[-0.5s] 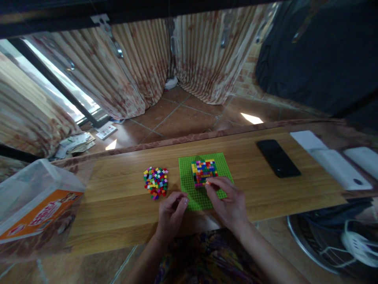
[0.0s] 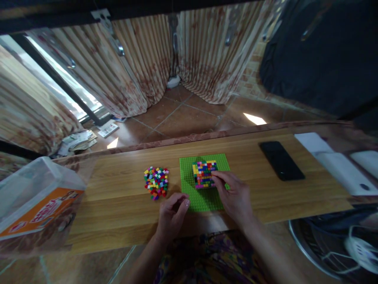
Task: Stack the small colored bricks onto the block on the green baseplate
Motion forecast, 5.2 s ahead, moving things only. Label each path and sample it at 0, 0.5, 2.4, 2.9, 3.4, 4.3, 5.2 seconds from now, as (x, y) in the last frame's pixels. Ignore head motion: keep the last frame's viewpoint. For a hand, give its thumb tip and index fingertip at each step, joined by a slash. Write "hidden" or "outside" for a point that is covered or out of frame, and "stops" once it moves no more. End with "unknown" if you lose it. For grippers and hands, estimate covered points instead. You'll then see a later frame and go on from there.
small red-orange brick: hidden hidden hidden hidden hidden (218, 180) (211, 174)
left hand: (187, 202)/(190, 201) (188, 201)/(191, 201) (189, 202)/(193, 202) (153, 207)/(149, 197) (157, 200)/(153, 190) (159, 199)/(161, 193) (159, 198)/(159, 191)
right hand: (215, 179)/(210, 175) (206, 175)/(205, 175) unknown

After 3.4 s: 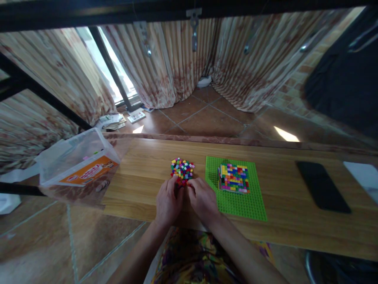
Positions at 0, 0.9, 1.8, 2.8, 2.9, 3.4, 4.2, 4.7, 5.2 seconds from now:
small red-orange brick: hidden (250, 184) (243, 177) hidden hidden hidden hidden hidden hidden
left hand: (180, 188)/(179, 177) (184, 187)/(186, 182) (184, 186)/(184, 180) stops
right hand: (191, 186)/(186, 186) (256, 187)/(251, 181) (248, 180)/(241, 178) (247, 172)/(249, 169) (244, 170)/(248, 167) (239, 172)/(244, 166) (219, 188)/(211, 183) (193, 183)/(189, 181) (189, 181)/(185, 182)

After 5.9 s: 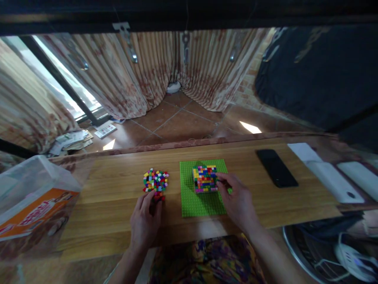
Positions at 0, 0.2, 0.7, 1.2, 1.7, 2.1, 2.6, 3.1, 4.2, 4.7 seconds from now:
left hand: (159, 201)/(157, 192) (160, 200)/(157, 191) (159, 201)/(156, 191) (159, 201)/(157, 192) (158, 201)/(156, 192) (159, 201)/(157, 192) (160, 201)/(158, 192) (146, 177)/(146, 169) (171, 192)/(171, 177) (171, 192)/(173, 179)
right hand: (221, 182)/(215, 176) (216, 181)/(210, 173) (213, 179)/(207, 170) (214, 180)/(208, 171) (217, 174)/(218, 167) (213, 174)/(213, 165) (215, 173)/(215, 164) (186, 196)/(177, 190) (184, 190)/(176, 187) (220, 179)/(216, 177)

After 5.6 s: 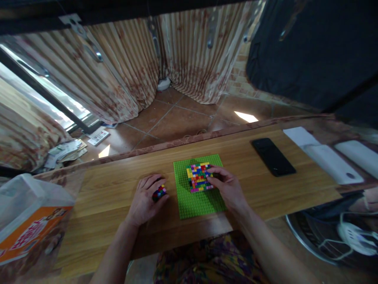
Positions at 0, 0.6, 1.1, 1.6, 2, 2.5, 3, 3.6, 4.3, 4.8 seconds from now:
small yellow brick: hidden hidden hidden hidden (166, 199) (208, 175) (207, 175) hidden hidden hidden
left hand: (166, 195)/(167, 182) (166, 199)/(166, 186) (163, 198)/(166, 186) (162, 199)/(165, 185) (163, 195)/(164, 185) (162, 193)/(163, 185) (163, 193)/(163, 184) (163, 192)/(164, 185) (162, 194)/(166, 183) (162, 197)/(164, 190)
right hand: (207, 178)/(208, 173) (210, 177)/(211, 173) (168, 195)/(162, 197) (164, 186)/(163, 188) (169, 198)/(165, 202) (210, 176)/(208, 177) (208, 176)/(208, 175) (208, 170)/(211, 171) (210, 170)/(213, 171) (169, 195)/(161, 191)

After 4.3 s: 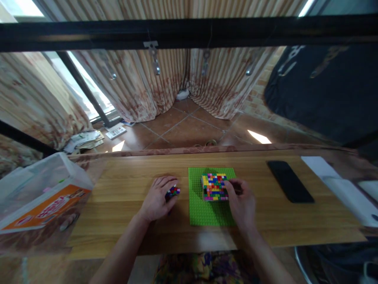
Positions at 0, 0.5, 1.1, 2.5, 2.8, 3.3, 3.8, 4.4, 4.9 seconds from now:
left hand: (177, 195)/(181, 185) (175, 198)/(178, 191) (175, 198)/(181, 192) (171, 191)/(173, 189) (172, 190)/(173, 188) (172, 190)/(173, 189) (172, 190)/(173, 188) (172, 190)/(173, 188) (176, 192)/(178, 190)
right hand: (228, 181)/(230, 183) (183, 197)/(175, 192) (183, 195)/(178, 196) (237, 194)/(232, 190) (231, 188)/(228, 182) (235, 186)/(232, 178) (232, 182)/(229, 179) (229, 181)/(227, 178) (240, 183)/(235, 178)

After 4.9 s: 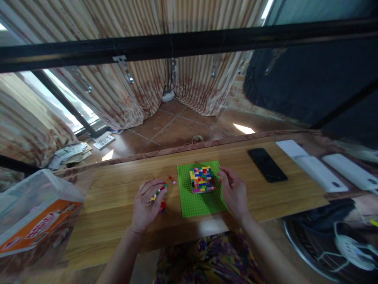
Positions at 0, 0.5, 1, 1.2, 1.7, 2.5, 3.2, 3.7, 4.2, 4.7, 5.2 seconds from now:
small white brick: hidden (198, 199) (200, 198) (204, 194) (214, 181) hidden hidden hidden hidden hidden hidden
small red brick: hidden hidden hidden hidden (197, 200) (196, 199) (199, 198) (202, 200) (214, 186) (208, 179) (208, 179)
left hand: (165, 191)/(167, 189) (195, 203)/(198, 199) (200, 203)/(203, 201) (202, 203)/(204, 201) (197, 204)/(199, 200) (196, 203)/(199, 200) (199, 202)/(201, 199) (202, 202)/(204, 197) (179, 186)/(180, 181) (173, 181)/(177, 182) (171, 179)/(173, 184)
right hand: (221, 173)/(218, 169) (202, 200)/(194, 195) (205, 200)/(198, 198) (209, 197)/(204, 193) (216, 182)/(214, 180) (215, 180)/(217, 172) (215, 181)/(216, 169) (207, 200)/(198, 195) (217, 188)/(212, 186) (213, 181)/(208, 181) (211, 180)/(210, 181)

